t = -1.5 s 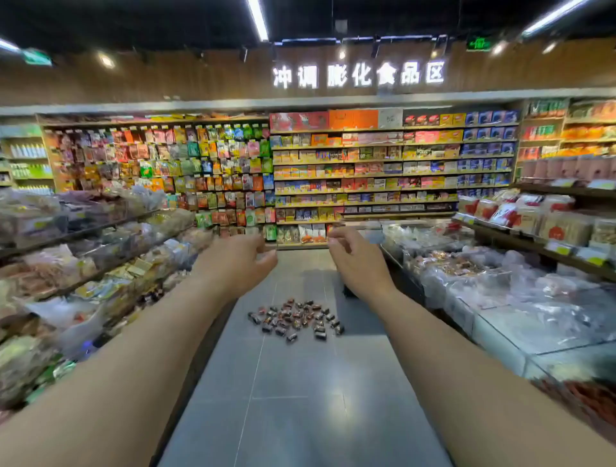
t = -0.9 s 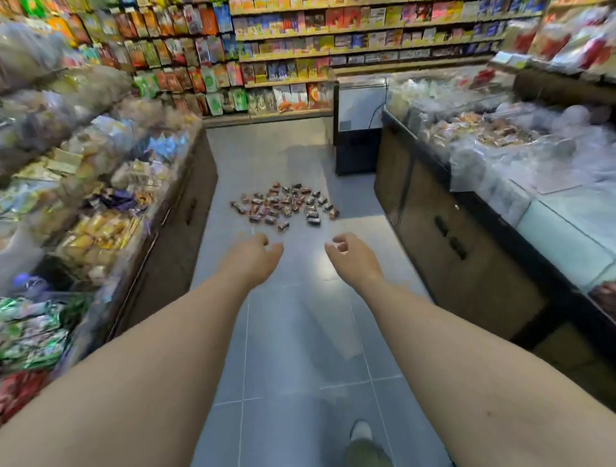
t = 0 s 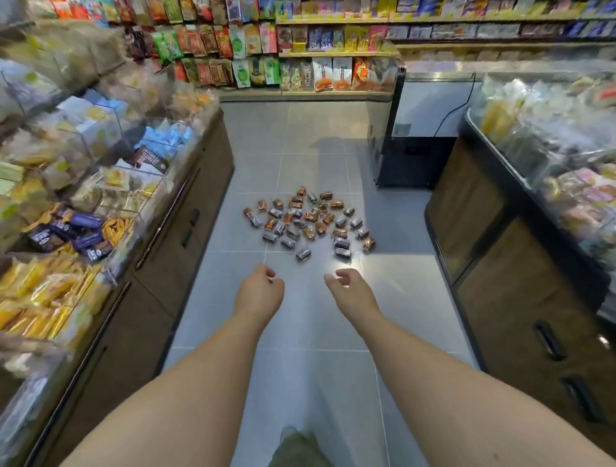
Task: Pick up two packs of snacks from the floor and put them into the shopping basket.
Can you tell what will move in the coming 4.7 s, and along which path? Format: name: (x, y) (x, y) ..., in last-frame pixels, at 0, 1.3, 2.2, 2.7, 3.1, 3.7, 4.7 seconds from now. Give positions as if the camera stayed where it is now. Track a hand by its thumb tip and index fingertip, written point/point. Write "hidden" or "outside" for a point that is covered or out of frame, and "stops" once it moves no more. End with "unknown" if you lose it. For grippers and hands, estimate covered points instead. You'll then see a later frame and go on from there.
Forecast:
dark snack pack in clear wrapper: (288, 244) (288, 244) (288, 244) (292, 244) (293, 238) (309, 161) (341, 54)
dark snack pack in clear wrapper: (303, 255) (303, 255) (303, 255) (307, 253) (312, 242) (332, 161) (368, 68)
left hand: (273, 279)/(271, 274) (275, 164)/(275, 164) (283, 225)/(286, 222) (286, 244)/(294, 238) (292, 240)/(291, 232) (312, 161)/(306, 154) (340, 55)/(340, 50)
right hand: (327, 272)/(334, 271) (300, 164)/(310, 171) (301, 226)/(311, 227) (294, 250)/(303, 252) (305, 243)/(305, 242) (324, 163)/(330, 153) (357, 70)/(372, 51)

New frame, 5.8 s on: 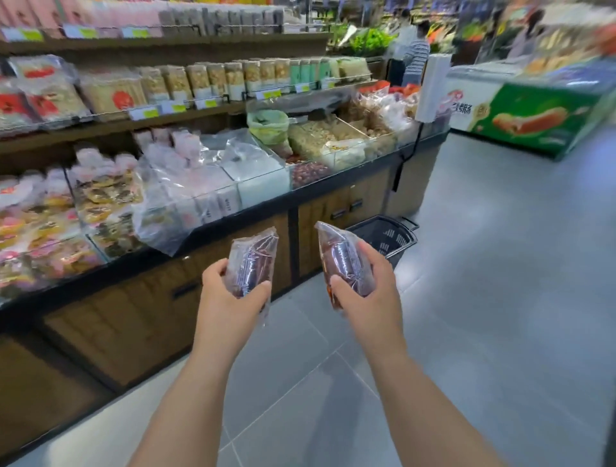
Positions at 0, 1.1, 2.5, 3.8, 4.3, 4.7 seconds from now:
dark snack pack in clear wrapper: (252, 267) (406, 159) (369, 176) (360, 274) (359, 268) (365, 263)
dark snack pack in clear wrapper: (345, 262) (445, 164) (386, 172) (367, 269) stops
left hand: (269, 279)/(225, 252) (411, 167)/(394, 158) (372, 181)/(362, 179) (361, 278)/(352, 278) (363, 270)/(355, 273) (361, 237)/(358, 241)
right hand: (333, 273)/(358, 236) (442, 166)/(456, 154) (386, 175)/(383, 169) (369, 271)/(372, 267) (369, 264)/(369, 267) (364, 232)/(363, 236)

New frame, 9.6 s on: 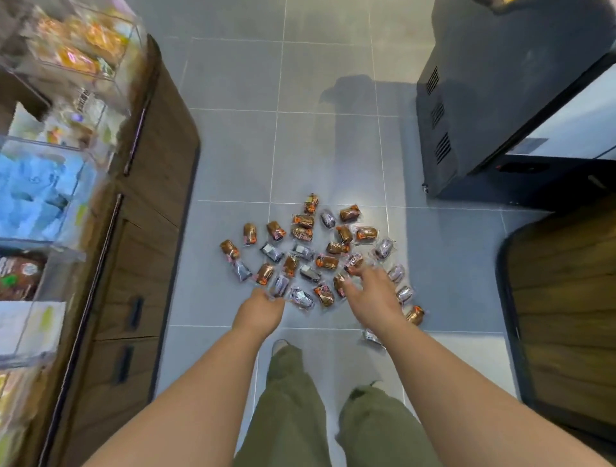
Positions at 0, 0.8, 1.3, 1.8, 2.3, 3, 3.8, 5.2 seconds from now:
dark snack pack with pale green sticker: (301, 299) (301, 299) (300, 294) (297, 292) (309, 251) (386, 127) outside hidden
brown snack pack with orange print: (324, 295) (324, 295) (321, 292) (324, 293) (340, 257) (453, 154) outside hidden
left hand: (278, 296)/(267, 297) (300, 288)/(294, 293) (309, 293)/(299, 287) (306, 296)/(301, 289) (317, 254)/(309, 247) (390, 151)/(387, 111) outside unknown
right hand: (344, 279)/(355, 271) (329, 281)/(338, 274) (317, 295)/(323, 282) (322, 296)/(327, 281) (337, 261)/(348, 240) (448, 168)/(472, 118) outside unknown

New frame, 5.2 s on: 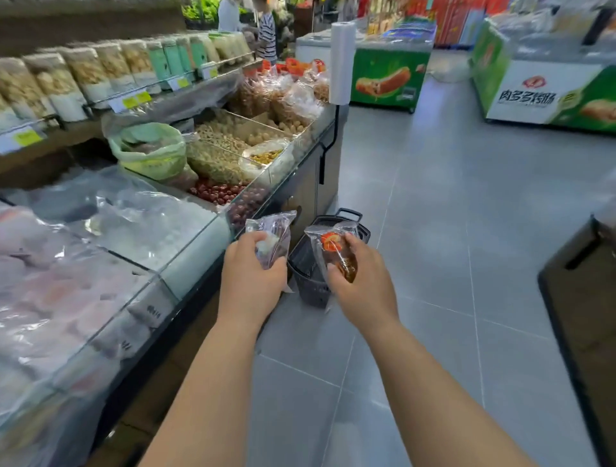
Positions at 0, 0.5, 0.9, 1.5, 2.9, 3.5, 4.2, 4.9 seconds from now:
dark snack pack with pale green sticker: (269, 239) (328, 184) (345, 162) (328, 148) (326, 226) (328, 264) (336, 275) (336, 275)
brown snack pack with orange print: (337, 253) (377, 192) (382, 162) (352, 142) (336, 215) (334, 252) (341, 265) (341, 265)
left hand: (281, 254)/(268, 230) (338, 188)/(327, 174) (356, 165)/(345, 151) (337, 144)/(325, 139) (332, 220)/(324, 223) (335, 260)/(328, 264) (335, 262)/(334, 264) (314, 180)/(316, 179)
right hand: (329, 260)/(345, 227) (373, 194)/(382, 175) (379, 163)/(382, 148) (350, 141)/(351, 132) (337, 215)/(332, 212) (336, 253)/(332, 250) (339, 253)/(336, 256) (325, 173)/(324, 175)

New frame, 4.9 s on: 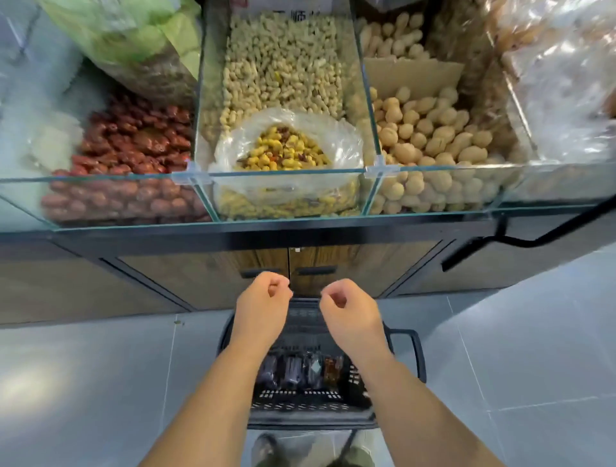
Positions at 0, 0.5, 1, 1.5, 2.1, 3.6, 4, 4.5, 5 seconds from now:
left hand: (282, 281)/(290, 282) (107, 119)/(136, 154) outside unknown
right hand: (325, 294)/(320, 293) (271, 161)/(264, 136) outside unknown

